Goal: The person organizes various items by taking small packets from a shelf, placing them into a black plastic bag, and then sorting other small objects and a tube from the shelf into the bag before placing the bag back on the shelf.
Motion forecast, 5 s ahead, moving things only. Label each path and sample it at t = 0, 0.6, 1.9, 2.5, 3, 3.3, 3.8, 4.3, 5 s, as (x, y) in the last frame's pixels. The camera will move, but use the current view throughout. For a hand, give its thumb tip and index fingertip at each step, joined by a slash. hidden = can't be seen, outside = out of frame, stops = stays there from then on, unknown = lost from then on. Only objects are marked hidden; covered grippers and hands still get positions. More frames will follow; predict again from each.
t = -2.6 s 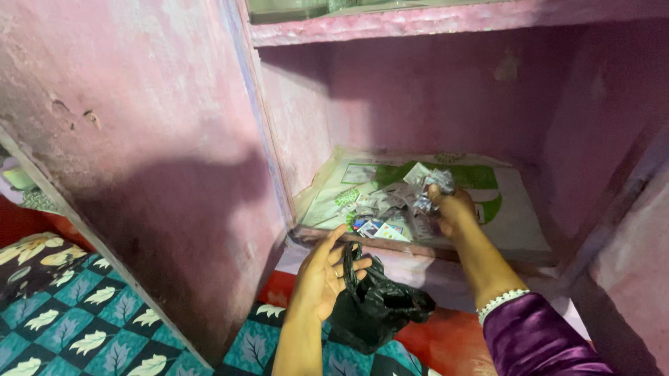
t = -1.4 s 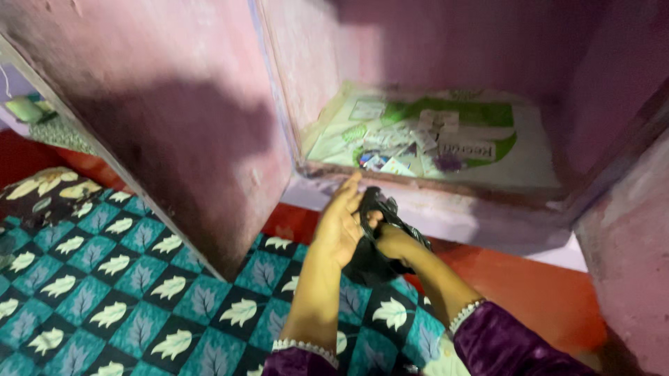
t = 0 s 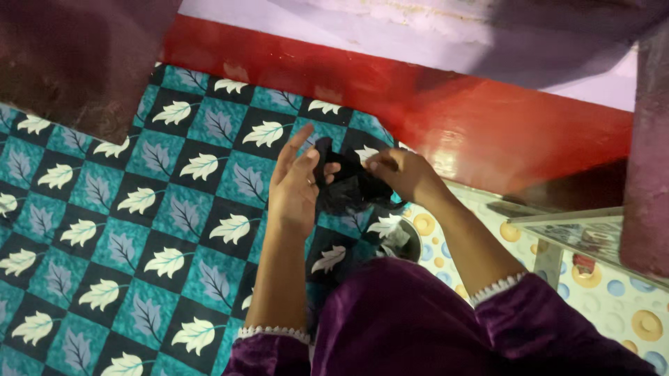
black plastic bag: (353, 186) (356, 193) (471, 318) (528, 335) (440, 292) (422, 290) (387, 268) (377, 269) (385, 276)
left hand: (314, 156)/(311, 128) (322, 192)/(315, 163) (432, 357)/(395, 320) (485, 362)/(441, 324) (433, 325)/(411, 299) (411, 300)/(400, 285) (392, 269)/(382, 264) (387, 270)/(384, 264) (392, 276)/(387, 271)
right hand: (371, 168)/(371, 166) (382, 188)/(378, 190) (478, 212)/(463, 222) (500, 222)/(483, 232) (449, 248)/(444, 255) (424, 270)/(424, 269) (401, 248)/(397, 245) (382, 242)/(379, 238) (388, 230)/(391, 226)

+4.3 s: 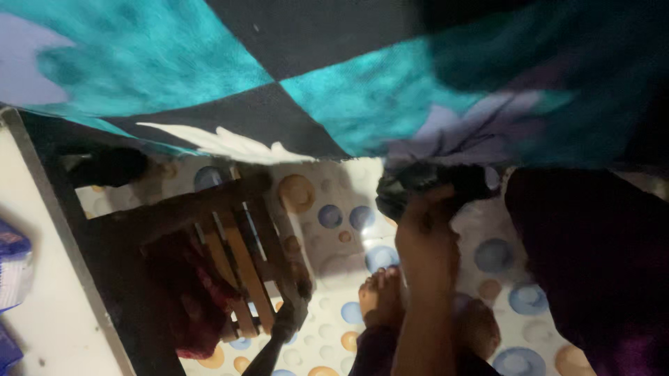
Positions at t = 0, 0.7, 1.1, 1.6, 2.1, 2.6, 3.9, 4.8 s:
black plastic bag: (423, 185) (427, 218) outside hidden hidden hidden hidden hidden
left hand: (438, 211)/(448, 193) (441, 240)/(445, 218) unknown
right hand: (462, 159)/(464, 149) (521, 153)/(535, 154) outside unknown

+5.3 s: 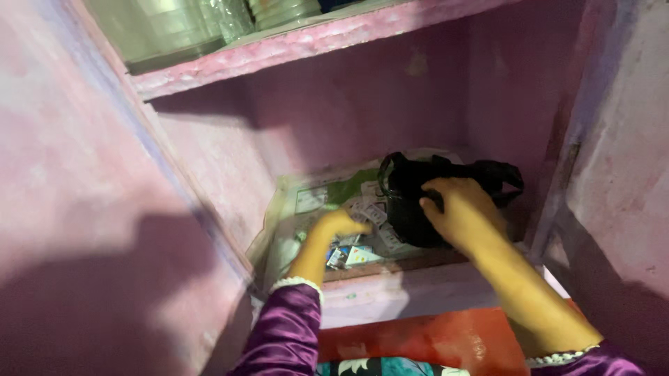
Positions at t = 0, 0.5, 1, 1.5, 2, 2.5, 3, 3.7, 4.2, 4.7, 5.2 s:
black plastic bag: (429, 196) (432, 201) (443, 203) (437, 218) (441, 217) (450, 227) (438, 228) stops
small bunch of white sachets: (350, 232) (349, 225) (397, 125) (461, 190) (456, 193) hidden hidden hidden hidden hidden hidden
handful of white sachets: (369, 216) (369, 216) (369, 216) (369, 216) (369, 216) (369, 216) (369, 216) (365, 219) (364, 217) (360, 205) (379, 180)
left hand: (344, 221)/(346, 219) (343, 220)/(341, 221) (396, 131)/(388, 121) (457, 190)/(462, 182) (436, 189)/(452, 179) (437, 201)/(439, 199) (367, 180)/(376, 181) (371, 211)/(371, 212) (376, 219)/(375, 219) (363, 197)/(366, 201) (382, 182)/(390, 162)
right hand: (423, 202)/(428, 186) (443, 205)/(446, 185) (471, 206)/(476, 183) (490, 203)/(499, 211) (490, 193)/(484, 182) (500, 201)/(492, 186) (494, 223)/(505, 199) (437, 247)/(446, 213) (438, 252)/(442, 227) (464, 255)/(470, 234) (485, 243)/(498, 219)

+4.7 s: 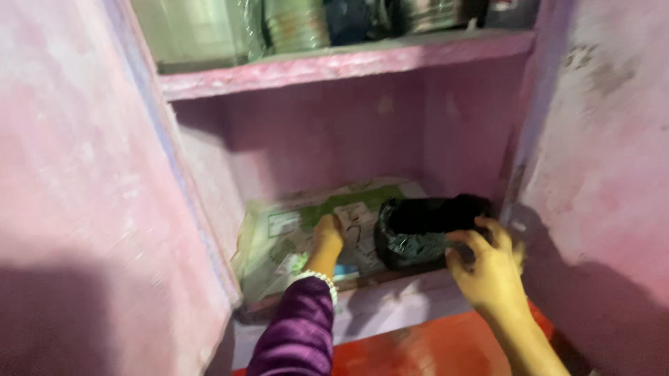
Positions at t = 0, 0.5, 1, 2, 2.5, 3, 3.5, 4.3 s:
handful of white sachets: (332, 228) (476, 158) (506, 183) hidden hidden hidden hidden hidden
left hand: (336, 220)/(337, 224) (382, 192)/(388, 174) (442, 189)/(459, 177) (411, 214)/(424, 212) (399, 187)/(409, 181) (324, 273)/(322, 269) (314, 281)/(307, 274) (342, 262)/(321, 248)
right hand: (448, 256)/(451, 238) (463, 245)/(470, 225) (481, 237)/(482, 221) (481, 229)/(477, 214) (463, 229)/(462, 210) (369, 265)/(365, 258) (370, 267)/(361, 256) (348, 270)/(357, 276)

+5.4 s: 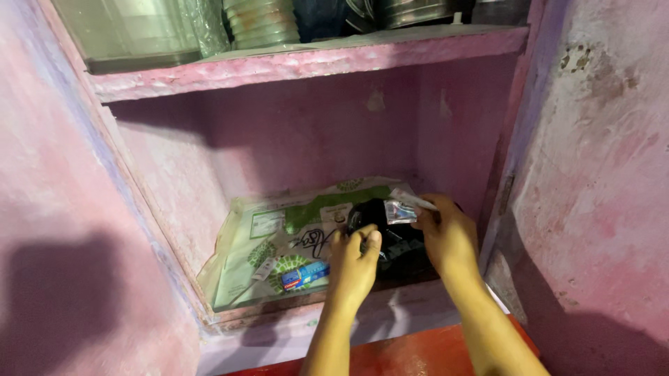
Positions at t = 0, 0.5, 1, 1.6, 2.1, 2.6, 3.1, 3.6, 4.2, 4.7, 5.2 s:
black plastic bag: (397, 245) (409, 244) (413, 249) (430, 256) stops
white sachets with red marks: hidden (346, 260) (351, 253) (327, 234) (370, 200) (423, 220) (436, 231) (431, 238) (433, 240) (422, 238) (423, 234)
left hand: (375, 234)/(370, 229) (323, 205)/(336, 217) (356, 260)/(351, 252) (321, 234)/(321, 226) (359, 197)/(355, 183) (424, 222)/(420, 204) (428, 224)/(428, 210) (421, 229)/(423, 211) (433, 231)/(433, 216) (415, 222)/(417, 226) (429, 236)/(418, 225)
right hand: (420, 208)/(421, 198) (423, 233)/(432, 213) (427, 239)/(436, 224) (433, 232)/(433, 222) (448, 239)/(448, 228) (467, 252)/(474, 239) (460, 241)/(453, 232) (462, 246)/(452, 238) (454, 253)/(451, 229) (447, 245)/(447, 233) (440, 251)/(432, 232)

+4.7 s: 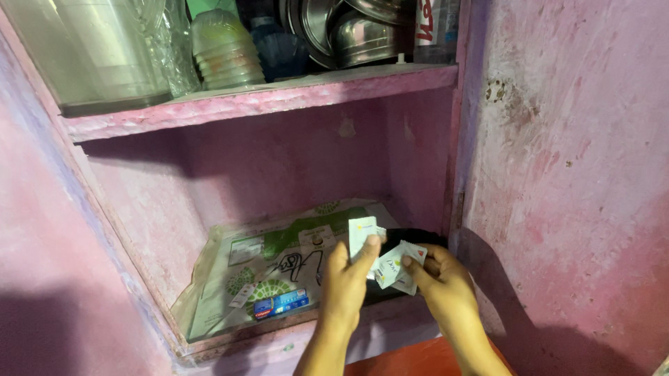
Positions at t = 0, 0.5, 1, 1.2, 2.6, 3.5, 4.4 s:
black plastic bag: (397, 261) (397, 261) (397, 261) (384, 264) (381, 259) stops
white sachets with red marks: (385, 254) (386, 249) (424, 236) (417, 231) hidden hidden hidden
single white sachet: (243, 296) (243, 296) (243, 296) (243, 296) (224, 300) (369, 208) hidden
left hand: (374, 238)/(379, 242) (388, 251)/(381, 241) (385, 257)/(372, 242) (367, 265)/(357, 246) (263, 279)/(242, 275) (369, 213)/(361, 210) (304, 264)/(300, 254)
right hand: (407, 259)/(409, 247) (399, 264)/(395, 248) (424, 244)/(424, 232) (416, 236)/(424, 220) (369, 257)/(364, 244) (408, 274)/(415, 251) (413, 272)/(419, 244)

